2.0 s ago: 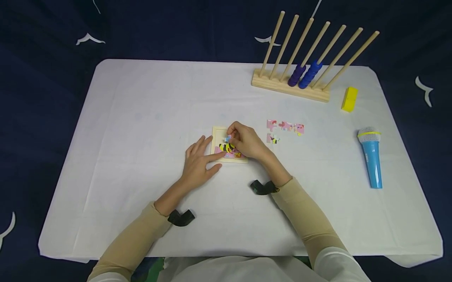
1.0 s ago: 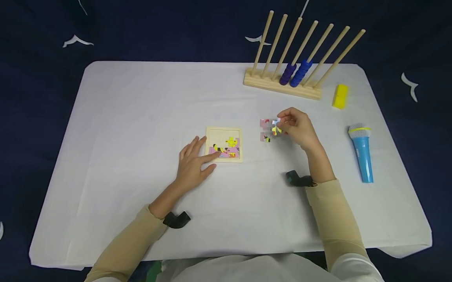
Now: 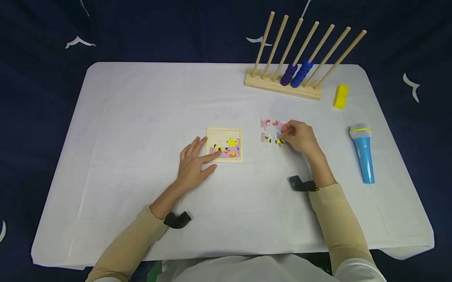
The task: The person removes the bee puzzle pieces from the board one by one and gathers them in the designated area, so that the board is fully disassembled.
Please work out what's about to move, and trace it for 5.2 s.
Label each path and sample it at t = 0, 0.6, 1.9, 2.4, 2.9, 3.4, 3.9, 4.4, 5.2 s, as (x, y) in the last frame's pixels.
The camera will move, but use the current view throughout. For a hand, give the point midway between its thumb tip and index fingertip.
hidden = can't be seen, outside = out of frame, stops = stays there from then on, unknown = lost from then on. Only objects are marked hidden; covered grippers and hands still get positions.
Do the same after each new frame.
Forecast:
puzzle piece with yellow patch: (233, 143) (233, 143) (233, 143) (233, 143) (233, 142) (233, 142) (232, 141) (236, 133) (301, 131)
right hand: (286, 134) (284, 127) (239, 140) (239, 140) (240, 142) (240, 142) (239, 140) (243, 133) (307, 130)

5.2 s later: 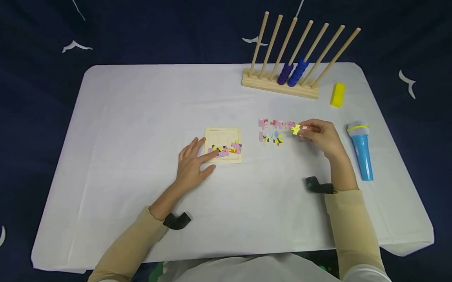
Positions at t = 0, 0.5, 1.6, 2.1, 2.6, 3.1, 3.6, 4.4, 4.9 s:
puzzle piece with yellow patch: (298, 129) (290, 138) stops
right hand: (305, 129) (298, 135) (294, 128) (257, 132) (218, 146) (216, 150) stops

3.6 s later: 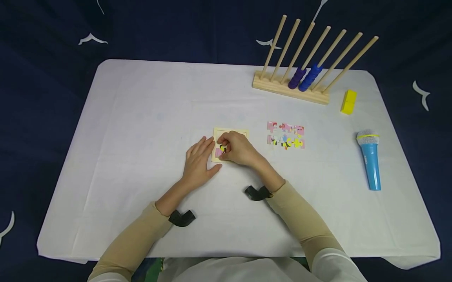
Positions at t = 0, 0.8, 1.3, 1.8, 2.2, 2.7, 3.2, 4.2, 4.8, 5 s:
pink corner puzzle piece with bee stripe: (220, 151) (220, 151) (220, 151) (221, 151) (219, 150) (245, 144) (279, 149) (272, 152) stops
right hand: (224, 152) (225, 153) (225, 152) (225, 150) (224, 144) (251, 136) (285, 142) (279, 144) (264, 139) (250, 142)

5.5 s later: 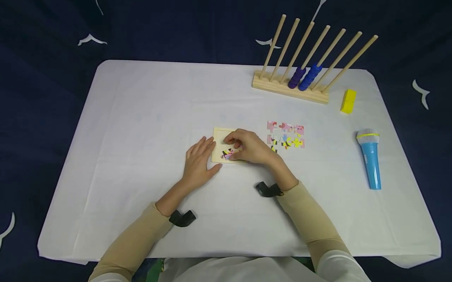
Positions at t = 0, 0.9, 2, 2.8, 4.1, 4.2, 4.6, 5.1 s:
pink edge puzzle piece with black and yellow marks: (228, 154) (229, 154) (229, 154) (228, 155) (261, 147) (272, 148) (286, 151) (286, 151)
right hand: (232, 150) (232, 154) (233, 156) (233, 156) (265, 145) (275, 146) (292, 151) (294, 153)

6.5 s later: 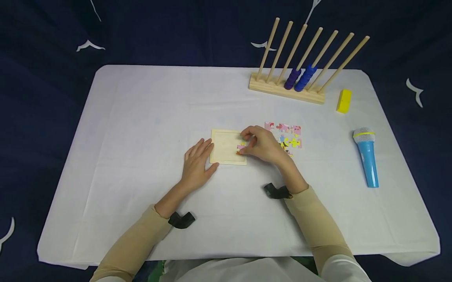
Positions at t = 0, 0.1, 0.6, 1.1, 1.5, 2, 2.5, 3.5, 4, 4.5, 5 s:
pink corner puzzle piece with orange mark: (242, 148) (242, 148) (242, 148) (242, 148) (242, 148) (242, 149) (242, 149) (243, 149) (243, 148) (254, 142) hidden
right hand: (245, 144) (244, 145) (244, 147) (244, 149) (244, 149) (244, 150) (245, 150) (246, 149) (246, 148) (259, 143) unknown

